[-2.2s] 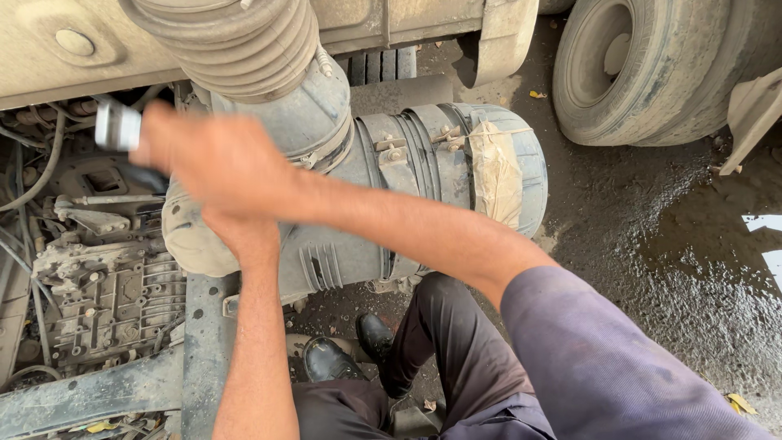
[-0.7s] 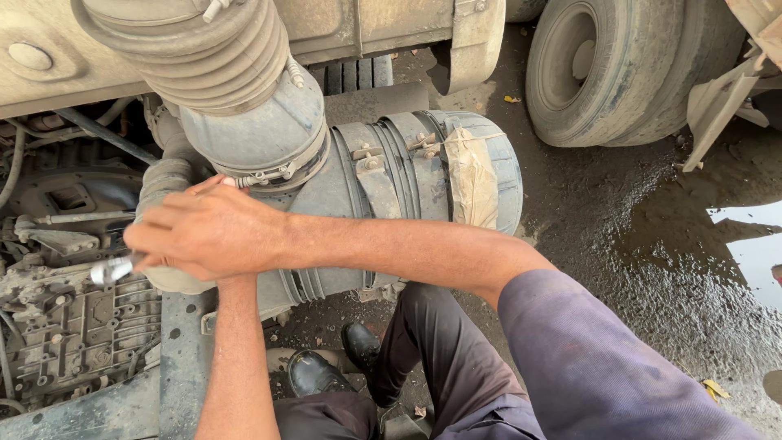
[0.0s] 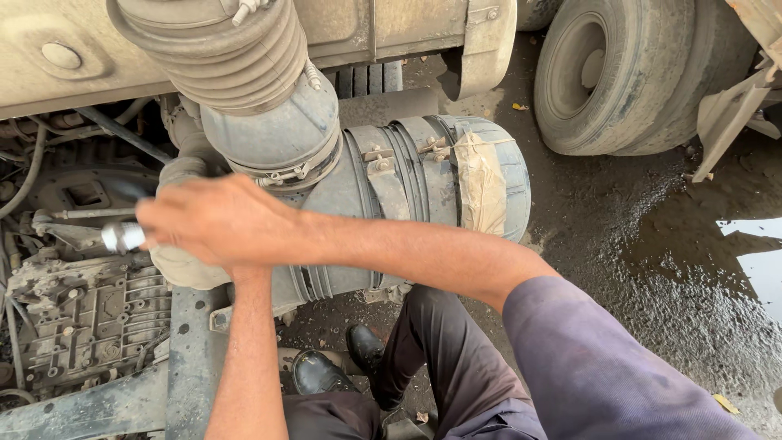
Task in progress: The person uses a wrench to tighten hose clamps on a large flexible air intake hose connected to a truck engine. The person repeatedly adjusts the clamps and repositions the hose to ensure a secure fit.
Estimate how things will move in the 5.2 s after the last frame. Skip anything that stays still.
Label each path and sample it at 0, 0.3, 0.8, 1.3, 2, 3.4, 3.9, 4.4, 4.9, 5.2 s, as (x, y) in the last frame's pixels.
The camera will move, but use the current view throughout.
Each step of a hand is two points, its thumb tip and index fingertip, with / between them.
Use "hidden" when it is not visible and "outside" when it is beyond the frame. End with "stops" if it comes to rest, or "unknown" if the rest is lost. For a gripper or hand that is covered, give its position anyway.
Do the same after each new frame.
silver ring wrench: (132, 235) (217, 243) (245, 244) (266, 237) (284, 235) (186, 154) (202, 150) (208, 133) (277, 223) (289, 241)
left hand: (257, 188)/(247, 181) (256, 187)/(249, 178) (281, 185)/(268, 176) (275, 186)/(259, 178) (258, 189)/(258, 186) (245, 199)/(245, 195) (246, 199)/(247, 191) (250, 200)/(250, 191) (255, 209)/(255, 184) (263, 202)/(256, 182)
right hand: (154, 241)/(162, 221) (206, 295)/(208, 268) (251, 276)/(249, 264) (279, 272)/(277, 267) (289, 270)/(289, 266) (167, 165)/(197, 171) (186, 166)/(210, 169) (191, 143)/(215, 157) (252, 227)/(255, 223) (286, 254)/(280, 243)

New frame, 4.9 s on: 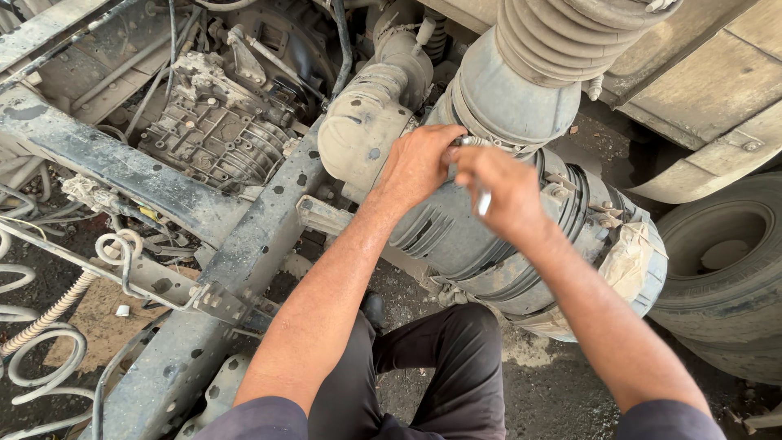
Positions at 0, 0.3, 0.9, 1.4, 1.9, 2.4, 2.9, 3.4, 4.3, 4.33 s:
silver ring wrench: (478, 181) (460, 199) (458, 205) (461, 200) (494, 64) (486, 86) (457, 201) (452, 192) (497, 53) (492, 58)
left hand: (445, 153)/(463, 137) (452, 153)/(460, 135) (451, 148)/(458, 141) (465, 144)/(464, 144) (446, 148)/(440, 150) (440, 150)/(437, 148) (460, 155)/(466, 139) (452, 155)/(464, 137) (459, 144)/(451, 140) (459, 144)/(452, 138)
right hand: (457, 169)/(461, 167) (446, 206)/(455, 195) (441, 218)/(452, 202) (444, 212)/(462, 199) (487, 77)/(482, 100) (480, 102)/(476, 104) (442, 211)/(459, 197) (438, 195)/(452, 185) (485, 73)/(477, 98) (483, 74)/(476, 97)

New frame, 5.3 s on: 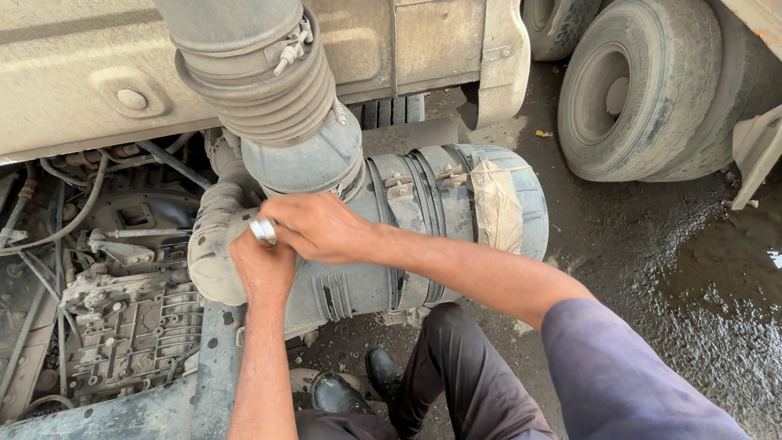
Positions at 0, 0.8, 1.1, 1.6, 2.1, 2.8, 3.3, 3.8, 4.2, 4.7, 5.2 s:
silver ring wrench: (266, 227) (231, 152) (231, 152) (219, 166) (240, 173) (301, 270) (304, 267) (275, 246) (234, 152) (243, 154) (303, 259)
left hand: (282, 226)/(279, 222) (290, 218)/(281, 215) (292, 217)/(281, 217) (284, 220)/(278, 216) (281, 223)/(277, 220) (300, 223)/(290, 204) (289, 225)/(283, 204) (288, 228)/(280, 218) (297, 216)/(282, 210) (290, 220)/(278, 211) (295, 225)/(293, 202)
right hand: (270, 233)/(268, 224) (233, 171)/(257, 191) (228, 166)/(253, 185) (222, 177)/(247, 190) (238, 190)/(252, 198) (295, 281)/(302, 264) (301, 282)/(305, 264) (278, 239)/(283, 232) (230, 162)/(259, 177) (236, 169)/(258, 189) (294, 262)/(299, 249)

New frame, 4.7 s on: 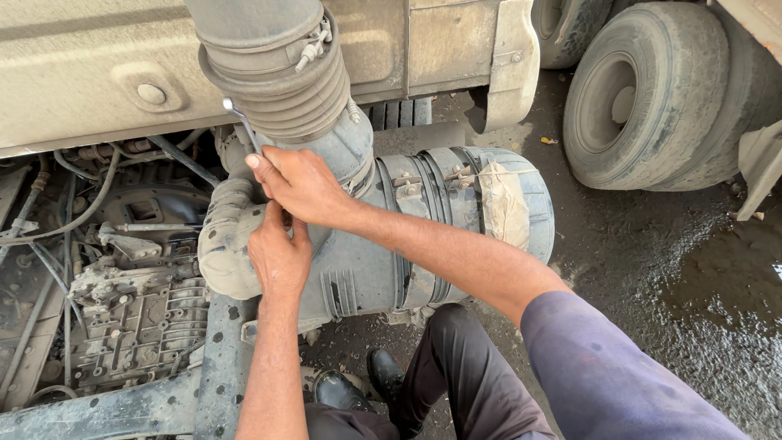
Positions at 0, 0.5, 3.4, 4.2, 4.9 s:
silver ring wrench: (257, 149) (313, 254) outside outside outside
large ribbed air intake hose: (291, 105) (291, 105) hidden (286, 114) (287, 70)
left hand: (299, 216)/(288, 207) (304, 221)/(302, 199) outside (235, 165)/(255, 160) (246, 78)/(280, 63)
right hand: (250, 164)/(270, 184) (304, 257)/(309, 244) unknown

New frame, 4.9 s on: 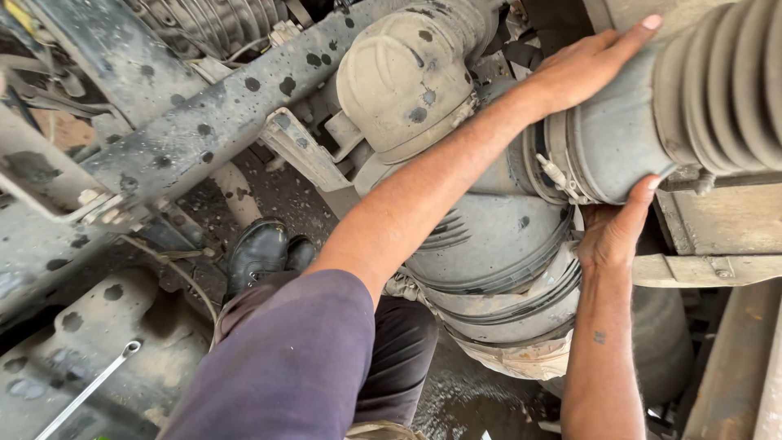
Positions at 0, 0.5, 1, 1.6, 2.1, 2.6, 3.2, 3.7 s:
large ribbed air intake hose: (696, 98) (688, 99) (679, 112) (629, 95) (631, 92) (632, 96) (622, 97) (598, 87)
left hand: (648, 26)/(633, 42) (639, 45)/(621, 39) (632, 49)/(624, 48) (623, 53)/(619, 57) (617, 37)/(593, 42) (624, 20)/(588, 51) (610, 20)/(571, 36) outside
right hand: (656, 184)/(635, 161) (652, 181)/(629, 155) (667, 181)/(643, 144) (655, 165)/(627, 136) (662, 179)/(630, 159) (654, 201)/(624, 186) (663, 199)/(614, 199) (551, 223)/(595, 202)

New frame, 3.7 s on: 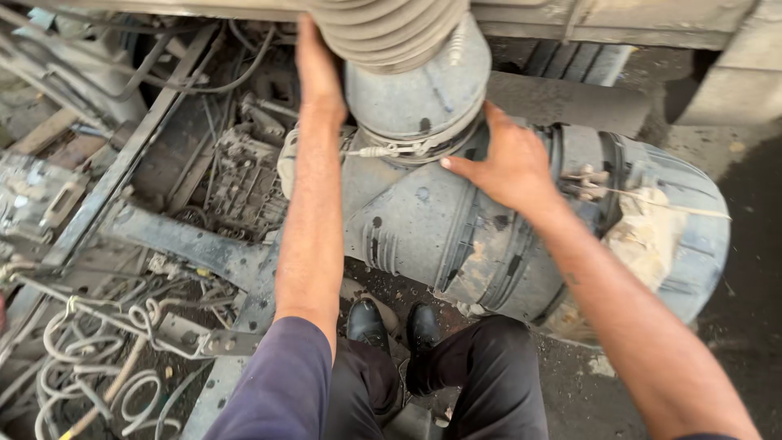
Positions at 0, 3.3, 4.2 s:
large ribbed air intake hose: (397, 34) (396, 45) (412, 1)
right hand: (443, 164)/(490, 93) outside outside

